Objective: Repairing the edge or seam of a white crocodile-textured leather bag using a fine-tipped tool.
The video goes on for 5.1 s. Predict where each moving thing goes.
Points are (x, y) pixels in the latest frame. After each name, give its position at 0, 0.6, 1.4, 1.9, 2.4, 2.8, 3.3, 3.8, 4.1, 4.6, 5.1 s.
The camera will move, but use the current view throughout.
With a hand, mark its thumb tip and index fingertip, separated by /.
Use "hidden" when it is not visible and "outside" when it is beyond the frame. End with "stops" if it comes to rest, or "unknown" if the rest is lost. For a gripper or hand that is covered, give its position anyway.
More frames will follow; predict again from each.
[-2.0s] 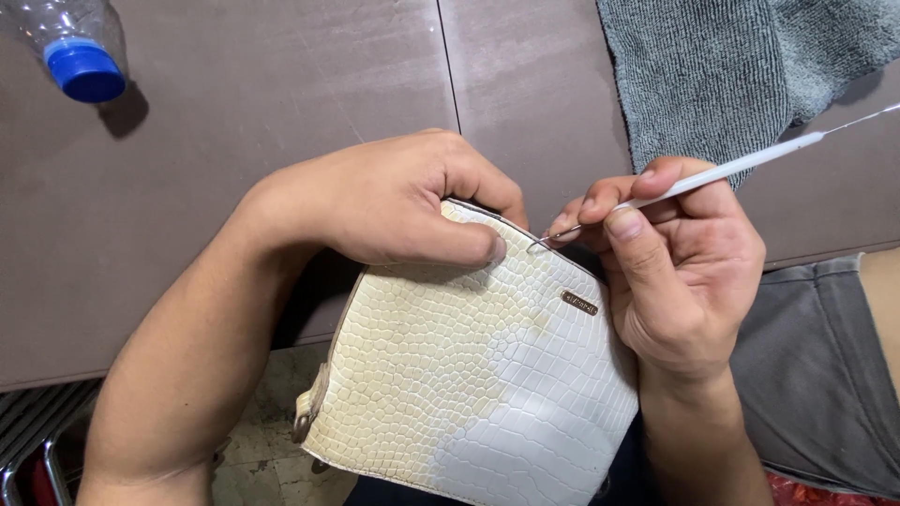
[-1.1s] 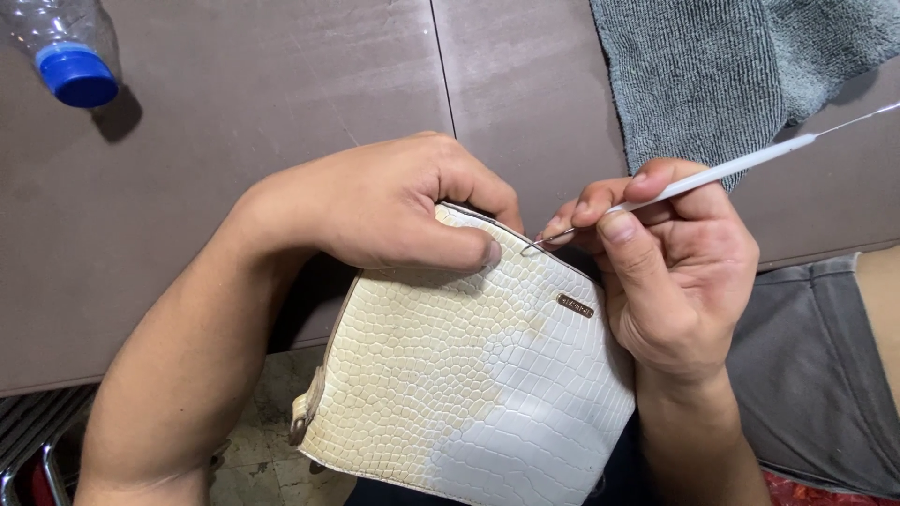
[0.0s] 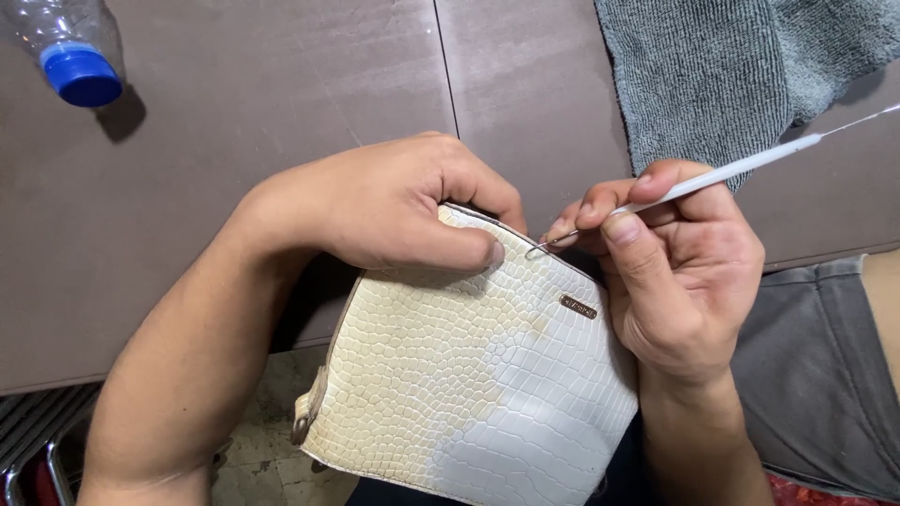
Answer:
white crocodile-textured leather bag: (474, 363) (473, 364) (474, 364) (475, 364) (476, 365) (475, 365) (474, 364) (475, 365) (475, 364) (475, 364) (498, 368)
white-handled metal hook pick: (714, 177) (716, 176) (717, 176) (719, 178) (720, 176) (718, 179) (721, 180) (720, 180) (722, 178) (723, 177) (799, 402)
right hand: (616, 221)/(634, 197) (616, 219)/(633, 195) (616, 219)/(634, 195) (620, 221)/(637, 197) (617, 221)/(635, 197) (619, 222)/(637, 199) (619, 222)/(637, 199) (619, 222)/(637, 199) (619, 222)/(637, 199) (618, 223)/(637, 199) (673, 349)/(700, 358)

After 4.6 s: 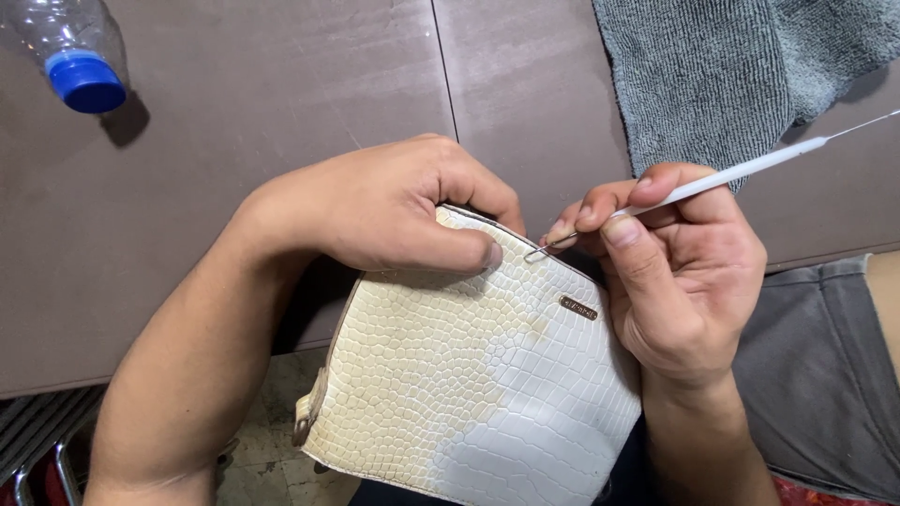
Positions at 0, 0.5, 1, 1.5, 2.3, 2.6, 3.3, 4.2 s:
white crocodile-textured leather bag: (474, 365) (496, 369) (505, 414) (498, 414) (501, 412) (500, 412) (498, 412) (466, 429)
white-handled metal hook pick: (721, 177) (799, 403) (658, 433) (652, 469) (675, 441) (667, 438) (669, 439) (625, 421)
left hand: (491, 252)/(498, 277) (494, 255)/(517, 267) (477, 334)/(510, 332) (471, 328)/(497, 327) (477, 323)/(501, 324) (477, 325)/(498, 326) (475, 325)/(499, 323) (481, 327)/(466, 318)
right hand: (617, 224)/(635, 200) (672, 350)/(699, 359) (582, 354)/(585, 339) (573, 391)/(565, 376) (556, 355)/(570, 352) (553, 346)/(563, 351) (550, 351)/(568, 346) (535, 347)/(544, 329)

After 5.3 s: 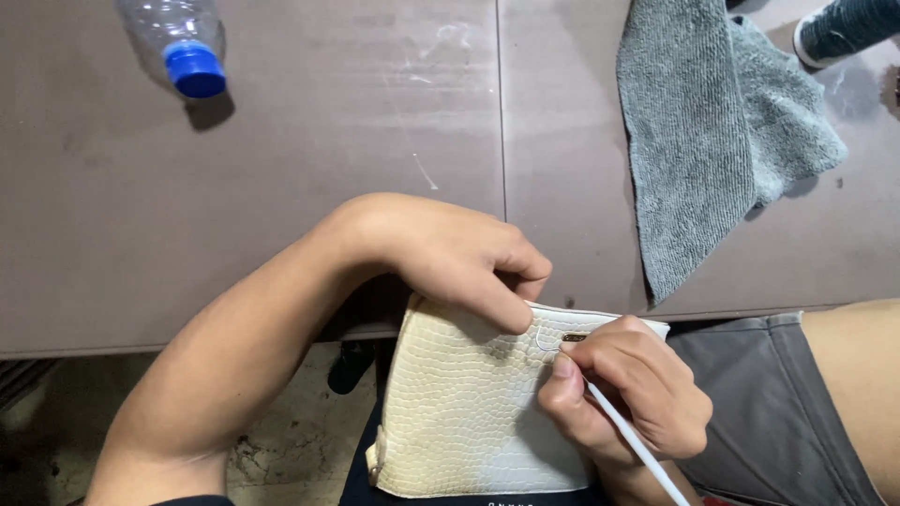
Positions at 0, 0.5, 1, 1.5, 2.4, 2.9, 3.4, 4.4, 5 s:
white-handled metal hook pick: (633, 440) (643, 416) (637, 412) stops
right hand: (557, 351)/(567, 357) (560, 335)/(565, 349) (552, 330)/(560, 347) (555, 330)/(559, 343) stops

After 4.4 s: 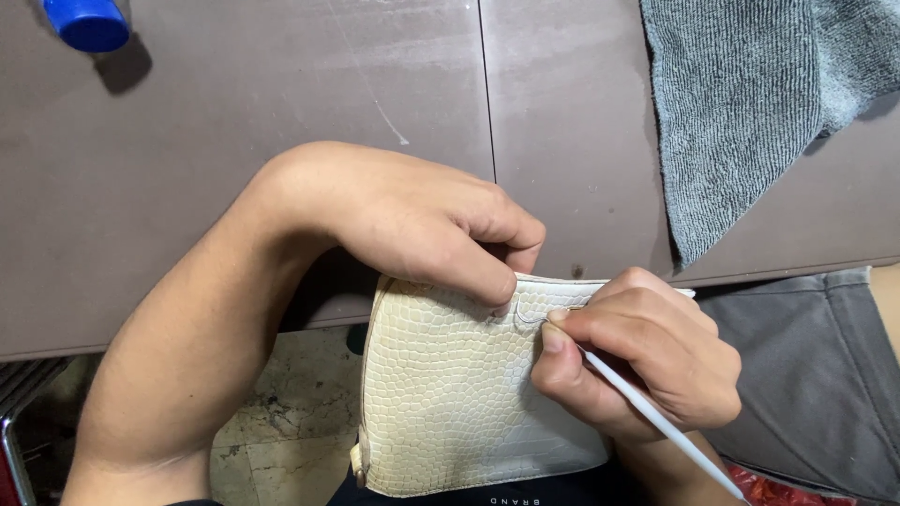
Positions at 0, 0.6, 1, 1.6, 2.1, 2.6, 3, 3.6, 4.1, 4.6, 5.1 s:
white-handled metal hook pick: (652, 413) (652, 413) (651, 414) (655, 412) (652, 414) (655, 417) (647, 415) (664, 420) (785, 382) (717, 394) (710, 397)
left hand: (502, 303)/(474, 292) (499, 299)/(477, 298) (502, 299)/(477, 294) (501, 297)/(482, 299) (500, 301)/(479, 301) (502, 301)/(477, 296) (502, 302)/(477, 299) (501, 302)/(479, 299) (566, 275)/(459, 272) (506, 296)/(475, 302) (500, 278)/(458, 299)
right hand: (548, 318)/(560, 321) (548, 316)/(560, 319) (550, 317)/(561, 320) (549, 313)/(562, 318) (553, 316)/(560, 324) (553, 313)/(564, 322) (552, 316)/(559, 324) (560, 322)/(568, 322) (659, 326)/(645, 321) (579, 322)/(585, 315) (564, 304)/(571, 321)

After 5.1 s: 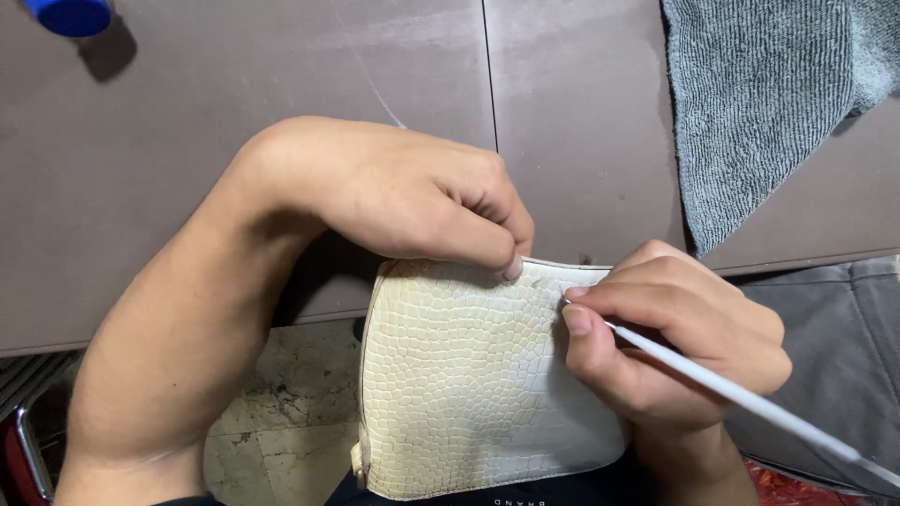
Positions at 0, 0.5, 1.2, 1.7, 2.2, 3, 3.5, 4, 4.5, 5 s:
white-handled metal hook pick: (724, 388) (723, 405) (746, 389) (715, 387) (719, 388) (709, 388) stops
left hand: (499, 265)/(456, 287) (529, 267)/(451, 281) (494, 291)/(479, 306) (504, 280)/(488, 302) stops
right hand: (566, 291)/(574, 309) (565, 285)/(580, 301) (581, 298)/(595, 300) (566, 287)/(570, 294) stops

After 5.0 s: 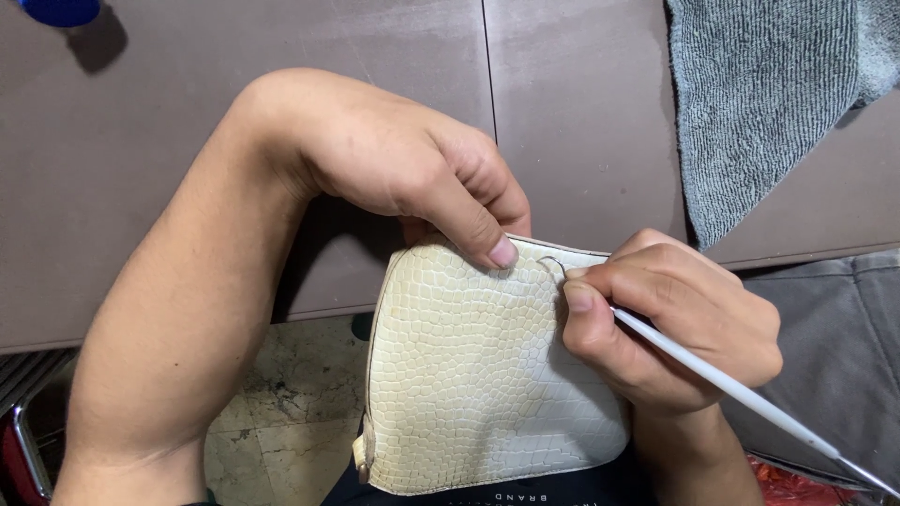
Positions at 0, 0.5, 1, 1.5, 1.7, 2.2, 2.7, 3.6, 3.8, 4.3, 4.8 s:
white-handled metal hook pick: (717, 377) (715, 380) (713, 379) (715, 381) (711, 380) (712, 378) (722, 397) (739, 357) stops

